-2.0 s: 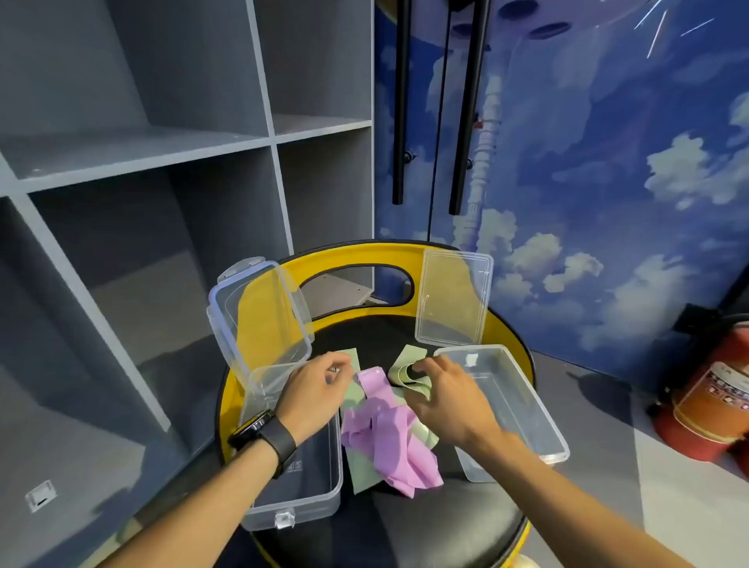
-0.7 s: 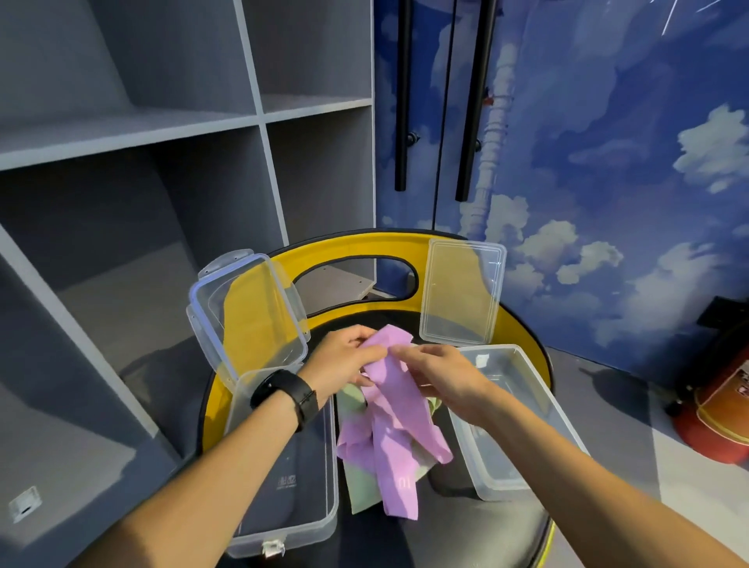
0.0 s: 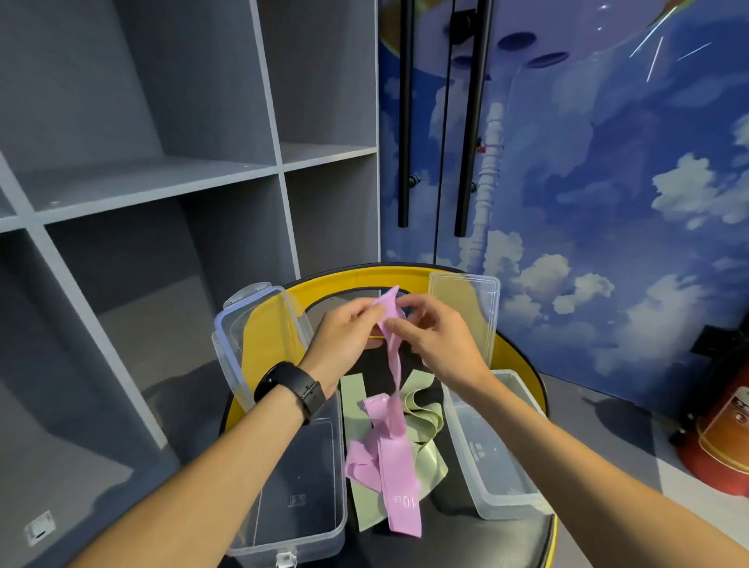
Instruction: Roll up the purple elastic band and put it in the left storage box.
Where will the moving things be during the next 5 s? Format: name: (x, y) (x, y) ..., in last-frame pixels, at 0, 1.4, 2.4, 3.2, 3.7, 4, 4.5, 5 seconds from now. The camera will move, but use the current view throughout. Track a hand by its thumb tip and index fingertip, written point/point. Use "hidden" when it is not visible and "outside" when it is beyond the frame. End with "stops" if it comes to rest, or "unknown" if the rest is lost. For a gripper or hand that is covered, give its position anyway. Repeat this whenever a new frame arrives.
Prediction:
purple elastic band: (393, 345) (371, 308) (405, 440) (401, 450) (401, 457) (407, 449) (405, 448) (398, 445)
left hand: (382, 305)/(394, 303) (357, 200)/(362, 198) (394, 347)/(403, 341) (385, 391)/(389, 375) (380, 400)/(388, 394) (392, 398)/(396, 374) (389, 396)/(395, 383) (384, 393)/(389, 379)
right hand: (388, 317)/(393, 302) (388, 403)/(383, 392) (412, 347)/(405, 342) (404, 388)/(401, 385) (399, 401)/(396, 399) (413, 390)/(408, 387) (410, 390)/(405, 387) (405, 393)/(403, 376)

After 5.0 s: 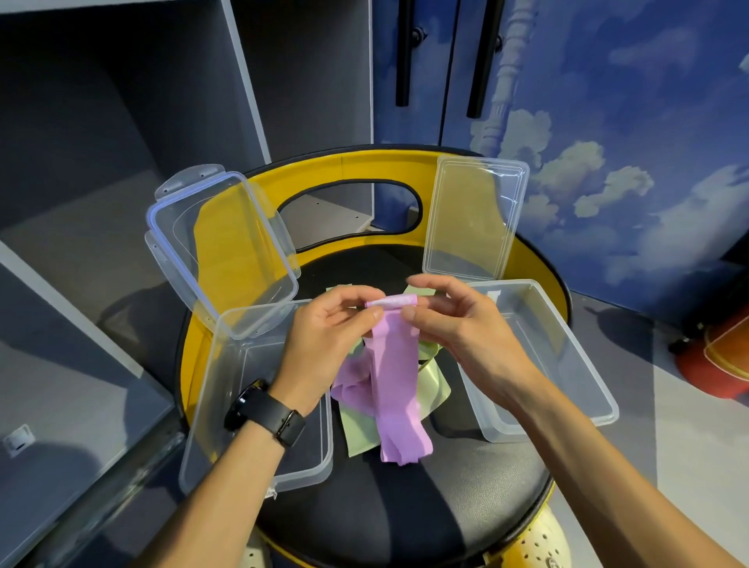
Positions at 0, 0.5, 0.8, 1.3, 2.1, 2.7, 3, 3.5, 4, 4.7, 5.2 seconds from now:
purple elastic band: (396, 372) (393, 366) (402, 365) (396, 355) (400, 354) (397, 345) (390, 335) (395, 330) (396, 330) (390, 330) (395, 336)
right hand: (406, 309)/(403, 287) (406, 308)/(403, 286) (413, 301)/(407, 292) (410, 305)/(402, 298) (414, 306)/(408, 296) (415, 311)/(411, 297) (413, 316)/(412, 287) (418, 311)/(414, 297) stops

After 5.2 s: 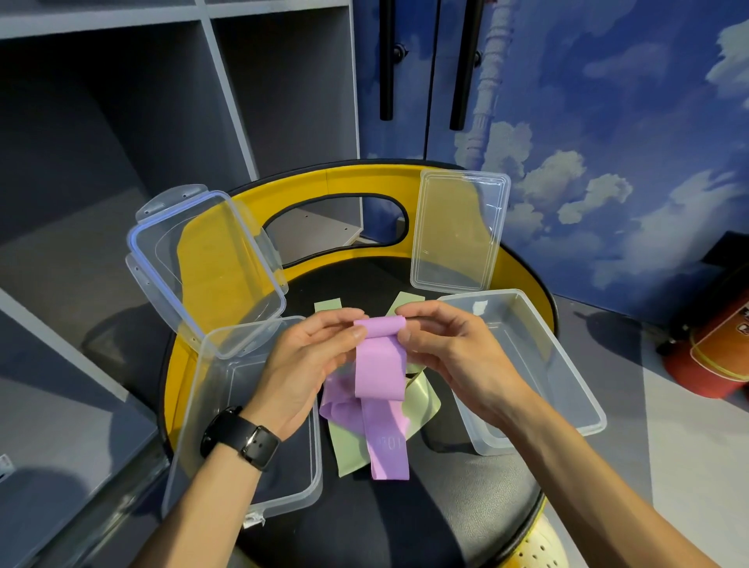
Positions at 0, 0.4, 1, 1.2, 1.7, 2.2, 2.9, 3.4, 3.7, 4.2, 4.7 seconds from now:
purple elastic band: (380, 354) (385, 354) (383, 346) (382, 342) (381, 343) (379, 351) (360, 361) (248, 411) (238, 435) (246, 468) (248, 488)
left hand: (360, 333)/(364, 315) (364, 342)/(370, 315) (363, 346)/(368, 322) (367, 340)/(371, 317) (367, 352)/(372, 328) (379, 355)/(382, 334) (362, 366)/(367, 353) (263, 414)/(258, 409) (243, 439)/(242, 432) (252, 468)/(246, 461) (255, 480)/(244, 483)
right hand: (400, 333)/(395, 316) (397, 331)/(391, 324) (396, 330)/(388, 331) (399, 337)/(391, 327) (397, 338)/(393, 327) (393, 355)/(387, 344) (386, 371)/(379, 344) (361, 385)/(356, 369) (335, 405)/(331, 390) (312, 416)/(309, 408) (312, 415)/(306, 405)

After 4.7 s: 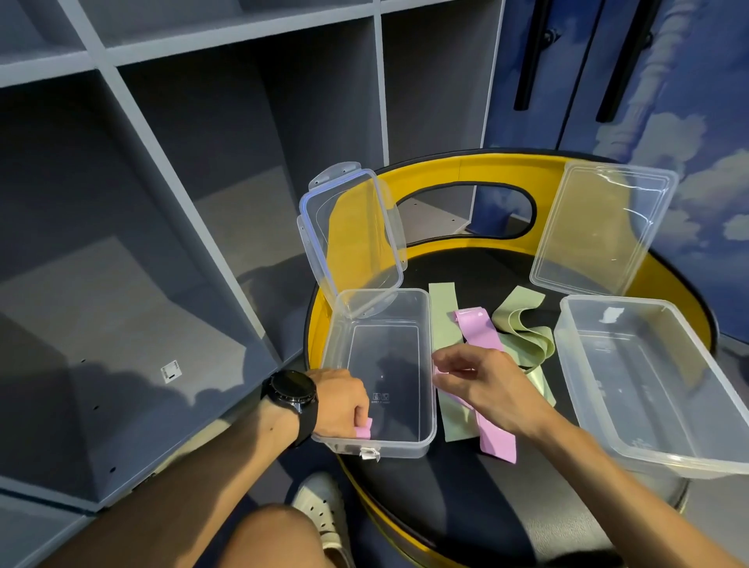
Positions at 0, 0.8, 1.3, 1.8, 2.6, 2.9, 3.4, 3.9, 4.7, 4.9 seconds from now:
purple elastic band: (488, 416) (488, 416) (488, 416) (478, 392) (491, 383) (495, 385) (516, 367) (545, 264) (561, 162) (569, 126)
left hand: (376, 422)/(363, 422) (387, 361)/(387, 378) (486, 327)/(482, 337) (479, 317)/(474, 314) (494, 311)/(497, 307) (508, 325)/(518, 313) (549, 274)/(551, 273) (571, 124)/(583, 117) outside outside
right hand: (435, 378)/(431, 367) (445, 369)/(440, 357) (511, 351)/(507, 343) (511, 360)/(512, 360) (511, 320)/(515, 315) (513, 318)/(507, 327) (543, 287)/(544, 276) (585, 136)/(564, 142) (568, 112)/(563, 107) (533, 218)/(526, 203)

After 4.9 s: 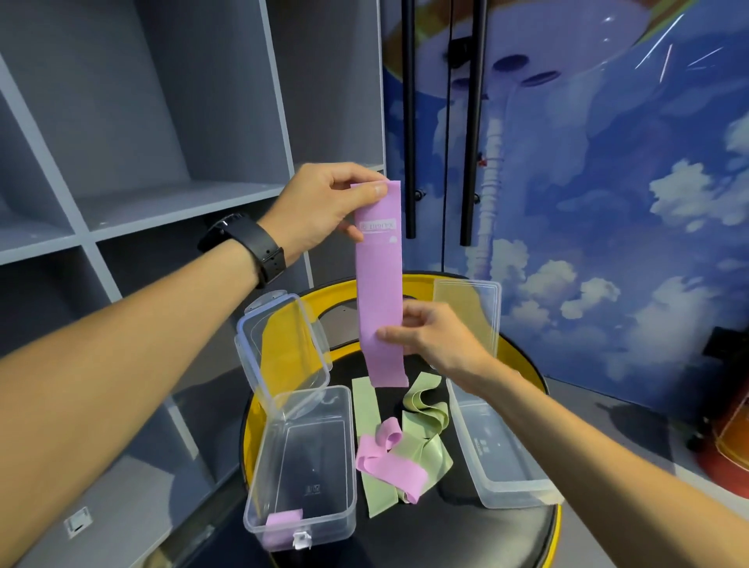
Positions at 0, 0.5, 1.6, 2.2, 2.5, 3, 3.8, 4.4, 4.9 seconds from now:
purple elastic band: (380, 285) (383, 300) (390, 337) (400, 330) (400, 342) (392, 343) (386, 335) (394, 310) (394, 325)
left hand: (380, 186)/(387, 183) (377, 184)/(384, 179) (389, 236)/(398, 233) (387, 244)/(392, 241) (384, 254)/(389, 251) (389, 255)/(392, 250) (395, 227)/(400, 226) (377, 185)/(386, 187) (381, 212)/(387, 212)
right hand: (378, 329)/(374, 321) (378, 396)/(374, 383) (404, 239)/(397, 240) (411, 240)/(404, 242) (406, 250)/(401, 251) (408, 259)/(406, 255) (404, 245)/(399, 238) (393, 389)/(386, 373) (394, 406)/(389, 383)

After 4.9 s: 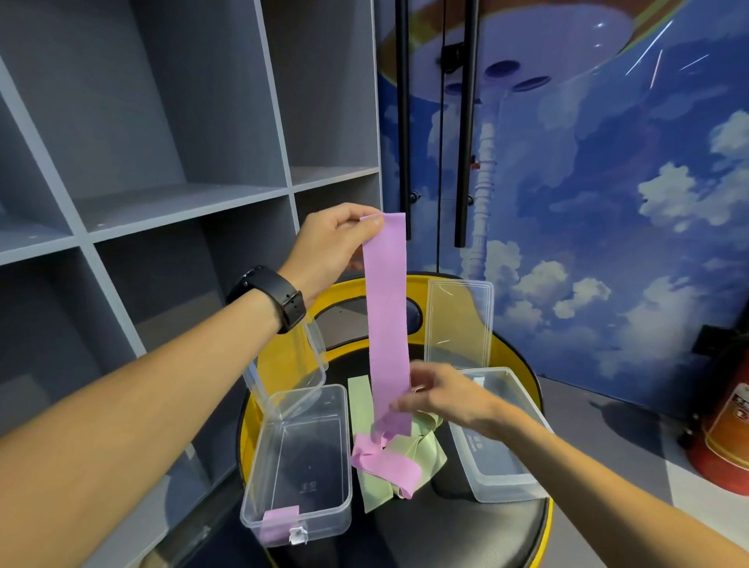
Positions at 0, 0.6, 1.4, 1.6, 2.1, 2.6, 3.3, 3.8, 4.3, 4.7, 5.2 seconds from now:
purple elastic band: (387, 322) (393, 362) (401, 413) (397, 404) (394, 388) (394, 380) stops
left hand: (374, 213)/(381, 213) (383, 267)/(391, 262) (385, 365)/(391, 353) (382, 360)/(387, 349) (386, 348)/(391, 338) (388, 344)/(397, 331) (387, 337)/(392, 327) (388, 333)/(391, 319) (388, 342)/(389, 324) stops
right hand: (389, 402)/(384, 380) (404, 266)/(398, 267) (409, 360)/(403, 359) (404, 356)/(397, 354) (403, 340)/(398, 336) (401, 341)/(399, 338) (402, 339)/(399, 332) stops

